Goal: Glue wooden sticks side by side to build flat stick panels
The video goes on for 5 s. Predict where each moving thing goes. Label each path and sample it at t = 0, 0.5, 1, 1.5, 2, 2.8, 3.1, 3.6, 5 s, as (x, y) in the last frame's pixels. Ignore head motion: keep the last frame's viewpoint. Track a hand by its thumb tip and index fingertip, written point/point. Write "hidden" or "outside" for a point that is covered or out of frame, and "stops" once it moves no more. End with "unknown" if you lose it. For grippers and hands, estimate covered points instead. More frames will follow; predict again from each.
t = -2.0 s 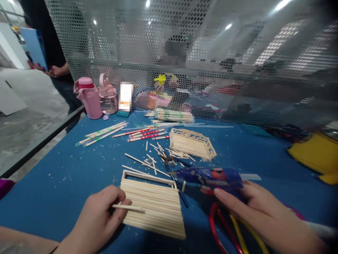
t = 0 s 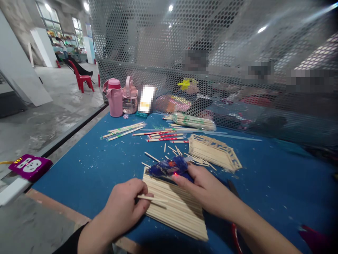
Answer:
blue hot glue gun: (172, 168) (196, 153) (214, 142) (219, 146) stops
rectangular wooden stick panel: (174, 205) (174, 205) (174, 205) (174, 205) (174, 205) (174, 205) (174, 205) (164, 201) (170, 203)
left hand: (145, 196)/(145, 199) (144, 197)/(144, 202) (143, 190)/(149, 193) (170, 174)/(169, 180) (171, 181)/(172, 190) (172, 183)/(171, 191) (156, 167)/(164, 164) (142, 185)/(141, 170) (138, 184)/(135, 171)

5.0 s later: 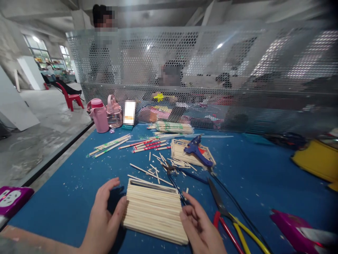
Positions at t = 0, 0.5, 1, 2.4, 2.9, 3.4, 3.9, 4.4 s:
long wooden stick: (145, 181) (145, 181) (145, 181) (145, 181) (146, 179) (145, 176) (169, 163) (174, 161)
left hand: (121, 197)/(118, 184) (167, 238)/(154, 205) (172, 238)/(165, 195) (133, 166)/(136, 162) (128, 167)/(129, 172) (123, 163)/(123, 169) (137, 165)/(136, 170) (128, 158)/(128, 171)
right hand: (183, 210)/(181, 195) (182, 212)/(179, 191) (179, 213)/(173, 192) (192, 213)/(188, 205) (195, 195)/(194, 201) (194, 195)/(194, 201) (180, 185)/(172, 172) (184, 170)/(183, 176)

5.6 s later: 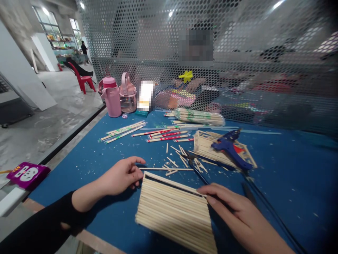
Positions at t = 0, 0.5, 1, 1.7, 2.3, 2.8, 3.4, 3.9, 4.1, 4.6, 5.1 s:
long wooden stick: (173, 183) (173, 183) (175, 183) (194, 170) (194, 176) (192, 174) (175, 183) (174, 183) (175, 185) (175, 187) (172, 185)
left hand: (145, 174)/(146, 165) (145, 173)/(146, 165) (148, 177)/(147, 167) (197, 207)/(194, 208) (194, 206)/(192, 212) (194, 205)/(192, 205) (147, 168)/(147, 172) (149, 173)/(147, 173) (151, 174)/(147, 174) (152, 175)/(147, 174) (146, 172)/(149, 164)
right hand: (205, 195)/(195, 193) (206, 195)/(195, 194) (204, 195)/(198, 199) (203, 187)/(202, 197) (202, 189)/(201, 201) (201, 188)/(200, 196) (205, 195)/(197, 196) (204, 197)/(198, 200) (207, 195)/(210, 206) (210, 198)/(210, 207) (209, 198)/(209, 209)

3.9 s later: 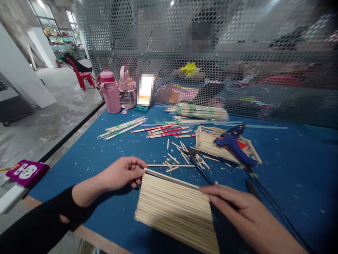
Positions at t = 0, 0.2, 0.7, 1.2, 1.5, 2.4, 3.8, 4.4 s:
long wooden stick: (175, 180) (177, 182) (177, 184) (175, 182) (178, 186) (180, 184) (179, 186) (177, 184)
left hand: (149, 170)/(148, 170) (151, 171)/(148, 171) (152, 172)/(147, 171) (146, 170)/(149, 161) outside/(187, 195) outside/(185, 195) outside/(187, 195) outside/(186, 196)
right hand: (207, 194)/(200, 197) (210, 192)/(212, 203) (212, 195)/(212, 204) (212, 195)/(211, 207) (214, 196)/(212, 207) (210, 200)/(199, 199) (219, 193)/(210, 193) (213, 194)/(207, 201)

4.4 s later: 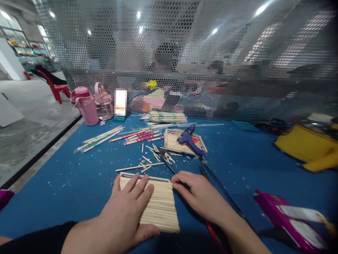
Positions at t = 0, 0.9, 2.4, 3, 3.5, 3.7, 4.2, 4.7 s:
long wooden stick: (148, 179) (146, 177) (150, 174) (139, 149) (140, 157) (141, 157) (140, 158) (142, 168)
blue-handled cutting pliers: (169, 155) (169, 155) (172, 138) (173, 149) (163, 156) (163, 156) (162, 158) (174, 163)
left hand: (160, 233)/(155, 187) (165, 180)/(162, 185) (161, 172)/(162, 187) (144, 144)/(148, 153) (149, 149)/(146, 164) (150, 151)/(146, 165) (151, 150)/(147, 164) (146, 158)/(154, 159)
right hand: (173, 180)/(171, 187) (173, 180)/(166, 180) (173, 160)/(174, 162) (184, 169)/(170, 143) (180, 176)/(160, 149) (178, 176)/(160, 150) (175, 171)/(163, 150) (183, 172)/(174, 157)

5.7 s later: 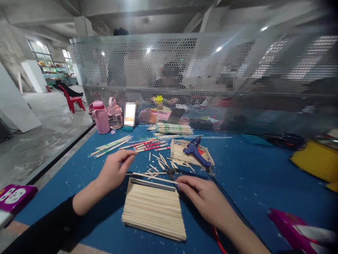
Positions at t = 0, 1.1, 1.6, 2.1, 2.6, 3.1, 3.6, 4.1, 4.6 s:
rectangular wooden stick panel: (153, 208) (153, 208) (154, 208) (154, 204) (153, 190) (152, 191) (153, 197) (152, 208) (154, 208)
long wooden stick: (154, 178) (151, 183) (154, 185) (153, 182) hidden hidden hidden hidden hidden
left hand: (135, 158)/(139, 156) (133, 179)/(132, 174) (135, 178)/(133, 174) (135, 178)/(133, 173) (131, 169)/(129, 161) (131, 171)/(130, 162) (131, 171)/(129, 162) (134, 181)/(131, 174) (133, 180)/(131, 173)
right hand: (178, 181)/(173, 185) (171, 187)/(166, 191) (178, 193)/(175, 196) (175, 192)/(174, 189) (178, 181)/(176, 177) (178, 182)/(178, 180) (178, 184)/(181, 183) (173, 189)/(179, 191) (172, 187)/(179, 190)

